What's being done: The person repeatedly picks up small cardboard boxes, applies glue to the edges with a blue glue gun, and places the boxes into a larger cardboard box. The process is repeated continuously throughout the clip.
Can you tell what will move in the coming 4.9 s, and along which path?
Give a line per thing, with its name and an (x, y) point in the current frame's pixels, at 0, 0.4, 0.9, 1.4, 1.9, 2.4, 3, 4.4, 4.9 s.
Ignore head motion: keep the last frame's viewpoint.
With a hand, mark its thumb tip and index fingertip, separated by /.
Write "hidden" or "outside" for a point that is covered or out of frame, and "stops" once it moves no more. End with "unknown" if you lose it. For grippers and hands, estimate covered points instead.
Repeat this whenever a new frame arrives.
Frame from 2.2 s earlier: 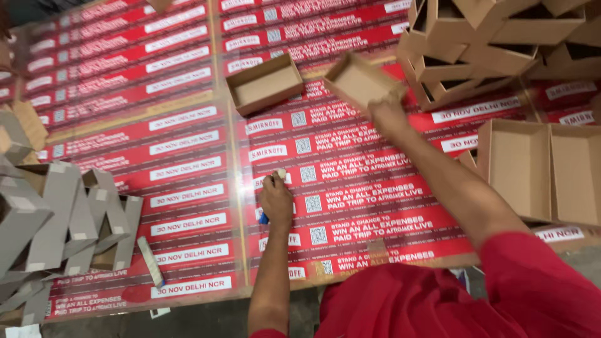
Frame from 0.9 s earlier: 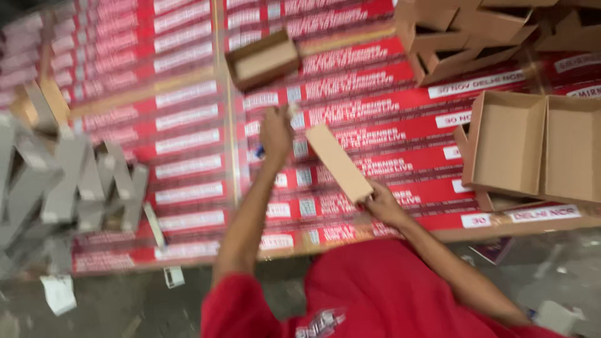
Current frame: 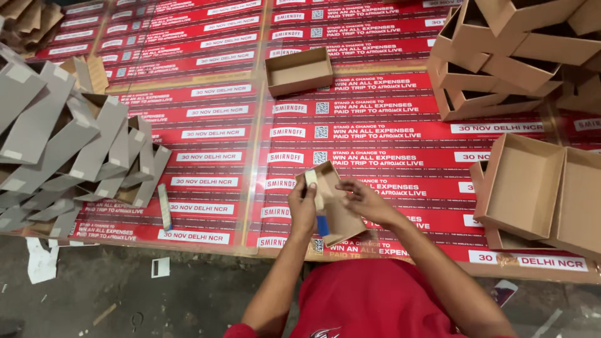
white stick tool with blue end: (316, 202) (288, 220) (289, 233) (372, 229) (371, 208) (366, 196) (362, 195) (311, 147) (375, 201)
open brown cardboard box: (333, 203) (322, 199) (337, 192) (371, 207) (379, 206) (381, 202) (367, 187) (366, 182) (378, 192)
left hand: (314, 186)/(311, 175) (281, 204)/(281, 197) (286, 214)/(289, 209) (368, 235)/(377, 214) (367, 229)/(379, 200) (362, 206)/(367, 187) (362, 197)/(368, 181) (322, 137)/(316, 141) (366, 208)/(374, 196)
right hand: (341, 206)/(340, 185) (295, 201)/(311, 187) (312, 203)/(307, 196) (376, 239)/(375, 224) (387, 237)/(385, 223) (388, 232)/(385, 220) (383, 230)/(381, 214) (380, 219)/(376, 213) (374, 223)/(373, 209)

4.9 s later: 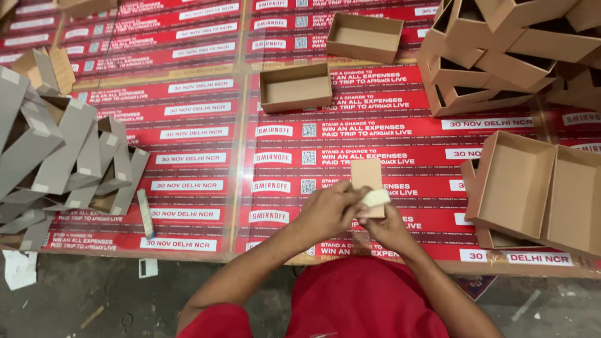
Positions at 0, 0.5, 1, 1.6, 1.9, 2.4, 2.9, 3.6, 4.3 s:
white stick tool with blue end: (364, 201) (333, 151) (352, 191) (317, 122) (317, 148) (372, 209) (337, 171) (329, 177) (330, 177)
open brown cardboard box: (367, 188) (368, 198) (353, 174) (345, 177) (349, 178) (350, 194) (507, 155) outside outside
left hand: (355, 208)/(364, 195) (329, 156)/(338, 154) (343, 194)/(356, 180) (323, 131)/(321, 128) (317, 156)/(316, 149) (359, 222)/(366, 200) (335, 171)/(334, 151) (327, 176)/(323, 161) (327, 175)/(322, 162)
right hand: (362, 220)/(362, 205) (362, 218)/(360, 204) (363, 222)/(360, 213) (359, 222)/(358, 214) (357, 213)/(356, 203) (355, 235)/(354, 218) (462, 244)/(452, 232) outside (583, 242)/(588, 246)

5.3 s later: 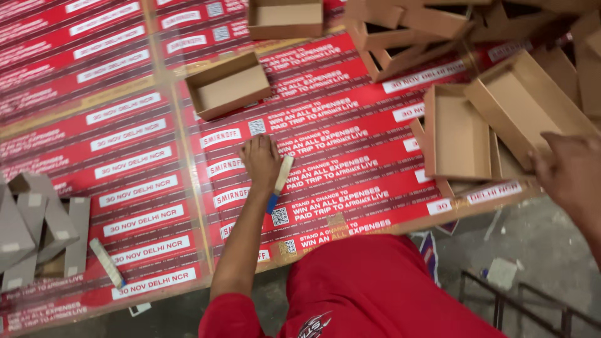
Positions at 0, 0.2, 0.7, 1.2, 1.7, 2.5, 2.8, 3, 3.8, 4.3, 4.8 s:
white stick tool with blue end: (280, 183) (280, 183) (280, 183) (276, 173) (306, 126) (287, 93) (316, 134) (342, 202) (333, 191) (288, 141) (295, 196)
open brown cardboard box: (533, 108) (511, 108) stops
open brown cardboard box: (228, 85) (229, 78) (331, 172) (329, 156) (331, 159) (328, 151) (329, 155) (325, 147) (323, 156) (324, 156) (319, 166)
left hand: (273, 139)/(267, 133) (249, 97)/(245, 87) (320, 191)/(327, 183) (280, 184)/(272, 175) (303, 128)/(311, 112) (288, 107)/(292, 99) (321, 136)/(326, 132) (340, 213)/(343, 209) (328, 196)/(337, 174) (293, 131)/(298, 118) (297, 203)/(301, 195)
right hand: (529, 151)/(543, 142) (519, 151)/(530, 139) (345, 208)/(341, 186) (344, 199)/(339, 187) (341, 202)/(339, 180) (343, 197)/(340, 177) (342, 197)/(341, 176) (341, 194)/(342, 174) (329, 197)/(327, 178) (331, 181)/(326, 161) (334, 196)/(323, 169)

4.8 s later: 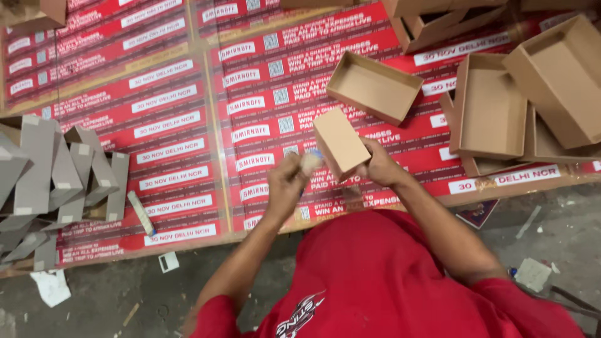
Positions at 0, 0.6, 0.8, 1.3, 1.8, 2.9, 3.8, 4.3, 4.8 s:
white stick tool with blue end: (308, 163) (315, 168) (278, 119) (316, 152) (291, 180) (321, 153) (324, 166) (296, 105) (330, 159)
open brown cardboard box: (341, 143) (328, 138) (330, 141) (331, 136) (319, 129) (340, 134) (337, 135) (339, 134) (332, 139)
left hand: (310, 171)/(315, 163) (324, 168)/(330, 157) (291, 99)/(284, 101) (334, 149)/(338, 141) (291, 168)/(291, 160) (342, 167)/(350, 148) (328, 162)/(333, 151) (312, 98)/(315, 89) (347, 156)/(349, 148)
right hand: (349, 170)/(342, 143) (346, 185)/(342, 170) (343, 186)/(342, 170) (345, 178)/(342, 161) (332, 158)/(326, 141) (343, 159)/(338, 149) (348, 180)/(344, 166) (352, 180)/(349, 165) (352, 183)/(348, 173)

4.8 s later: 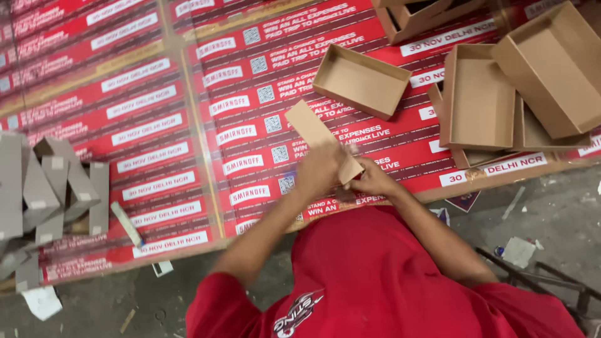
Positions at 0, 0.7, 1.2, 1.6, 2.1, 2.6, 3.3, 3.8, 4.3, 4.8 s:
white stick tool with blue end: (323, 164) (323, 195) (314, 200) (308, 176) (267, 123) (340, 192) (305, 179) (265, 139) (301, 197) (312, 179)
open brown cardboard box: (323, 141) (504, 107) (504, 100) stops
open brown cardboard box: (362, 81) (362, 81) (362, 81) (329, 129) (319, 156) (316, 147) (300, 154) (306, 150) (331, 136) (310, 141)
left hand: (340, 160)/(341, 153) (324, 192)/(322, 181) (313, 185)/(316, 180) (312, 182)/(309, 162) (271, 133)/(267, 119) (328, 197)/(336, 178) (299, 188)/(303, 166) (270, 139)/(271, 129) (297, 204)/(302, 191) (313, 175)/(323, 157)
right hand: (347, 185)/(342, 175) (503, 174)/(490, 161) (403, 150)/(405, 110) (351, 161)/(345, 151) (344, 199)/(336, 170) (342, 195)/(336, 161) (316, 183)/(309, 171) (319, 176)/(311, 162) (342, 154)/(333, 141) (334, 179)/(327, 167)

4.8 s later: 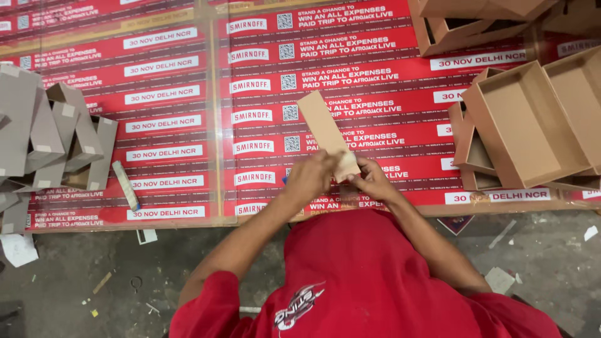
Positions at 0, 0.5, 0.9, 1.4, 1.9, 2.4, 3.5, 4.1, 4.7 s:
white stick tool with blue end: (324, 170) (297, 124) (302, 181) (317, 151) (316, 148) (308, 134) (292, 133) (334, 169) (314, 78)
open brown cardboard box: (328, 133) (331, 131) (324, 135) (333, 133) (340, 133) (335, 131) (334, 138) (340, 124) (355, 126)
left hand: (325, 167)/(339, 150) (319, 120)/(326, 107) (305, 181)/(306, 175) (312, 158)/(319, 133) (317, 150)/(334, 127) (315, 142)/(325, 116) (316, 129)/(323, 109) (335, 168)/(345, 151) (329, 72)/(340, 59)
right hand: (344, 175)/(339, 162) (348, 173)/(344, 156) (340, 162)/(336, 142) (334, 169)/(331, 145) (343, 166)/(335, 146) (342, 161)/(336, 139) (338, 154)/(330, 143) (342, 171)/(341, 158) (358, 170)/(356, 156)

